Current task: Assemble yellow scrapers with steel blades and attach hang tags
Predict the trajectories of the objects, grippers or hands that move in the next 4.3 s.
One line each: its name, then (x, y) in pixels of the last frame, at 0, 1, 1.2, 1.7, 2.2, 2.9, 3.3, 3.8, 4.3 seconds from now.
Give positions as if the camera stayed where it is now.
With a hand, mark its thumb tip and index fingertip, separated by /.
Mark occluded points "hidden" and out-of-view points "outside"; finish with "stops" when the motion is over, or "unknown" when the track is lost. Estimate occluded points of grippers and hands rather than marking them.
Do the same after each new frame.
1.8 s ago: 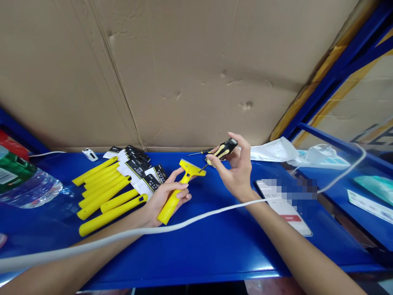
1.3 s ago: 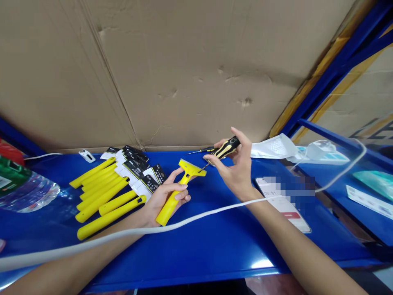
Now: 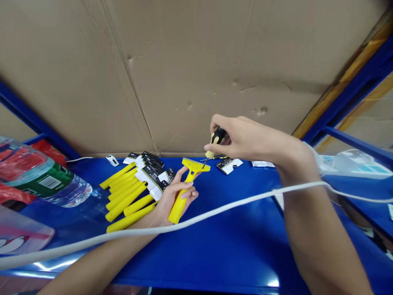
yellow scraper with steel blade: (185, 190) (157, 179) (160, 180) (163, 182) (164, 183) (165, 184) (161, 179) (161, 182) hidden
black and yellow screwdriver: (214, 143) (191, 139) (190, 141) (190, 142) (193, 143) (192, 145) (208, 127) (197, 146) (196, 151)
left hand: (195, 185)/(188, 164) (168, 168)/(162, 154) (170, 170)/(164, 157) (172, 174)/(168, 159) (174, 175)/(169, 160) (175, 175)/(171, 160) (169, 170)/(165, 152) (160, 165)/(166, 152) unknown
right hand: (207, 148)/(215, 139) (186, 144)/(196, 140) (187, 145)/(189, 136) (187, 145)/(188, 141) (189, 148)/(190, 141) (190, 152)/(186, 147) (190, 120)/(199, 113) (184, 149)/(184, 149) (191, 161)/(184, 156)

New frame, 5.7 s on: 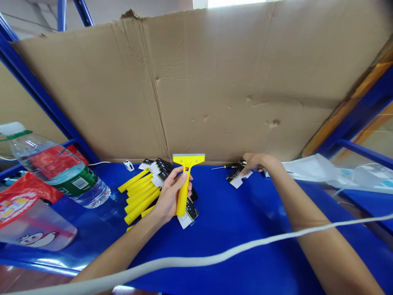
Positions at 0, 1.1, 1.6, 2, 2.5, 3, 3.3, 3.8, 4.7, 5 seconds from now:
yellow scraper with steel blade: (184, 182) (188, 177) (205, 193) (218, 214) (213, 210) (217, 207) (221, 213) (219, 206) (222, 213) (226, 216)
black and yellow screwdriver: (244, 163) (237, 210) (242, 199) (243, 204) (237, 221) (237, 217) (235, 211) (232, 209) (232, 210) (235, 213)
black and white cardboard hang tag: (238, 176) (209, 197) (214, 188) (209, 201) (206, 192) (206, 186) (200, 189) (208, 183) (205, 183) (209, 192)
left hand: (190, 173)/(187, 171) (187, 173)/(183, 171) (203, 187)/(200, 180) (215, 203)/(213, 198) (208, 195)/(202, 186) (200, 198)/(202, 171) (197, 192)/(195, 184) (191, 175)/(206, 177) (191, 172)/(197, 177) (195, 176)/(196, 178)
right hand: (242, 176)/(245, 168) (224, 206)/(223, 211) (222, 196)/(234, 199) (222, 192)/(230, 195) (213, 208)/(210, 204) (210, 212)/(207, 195) (214, 207)/(210, 205) (207, 215)/(213, 202) (209, 219)/(211, 196) (214, 208)/(209, 190)

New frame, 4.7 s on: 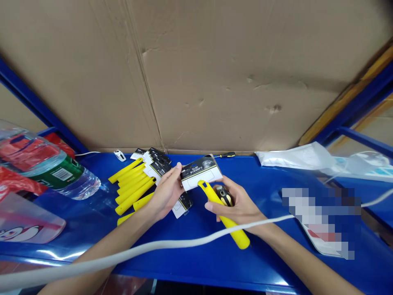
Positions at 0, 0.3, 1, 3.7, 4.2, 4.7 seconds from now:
yellow scraper with steel blade: (216, 201) (220, 203) (201, 201) (185, 219) stops
black and yellow screwdriver: (226, 199) (230, 202) (225, 187) (253, 184) stops
black and white cardboard hang tag: (200, 172) (204, 181) (197, 175) (197, 196) stops
left hand: (184, 161)/(191, 167) (188, 165)/(190, 168) (197, 182)/(197, 173) unknown
right hand: (202, 210)/(205, 186) (207, 198)/(203, 180) (212, 186)/(211, 171) unknown

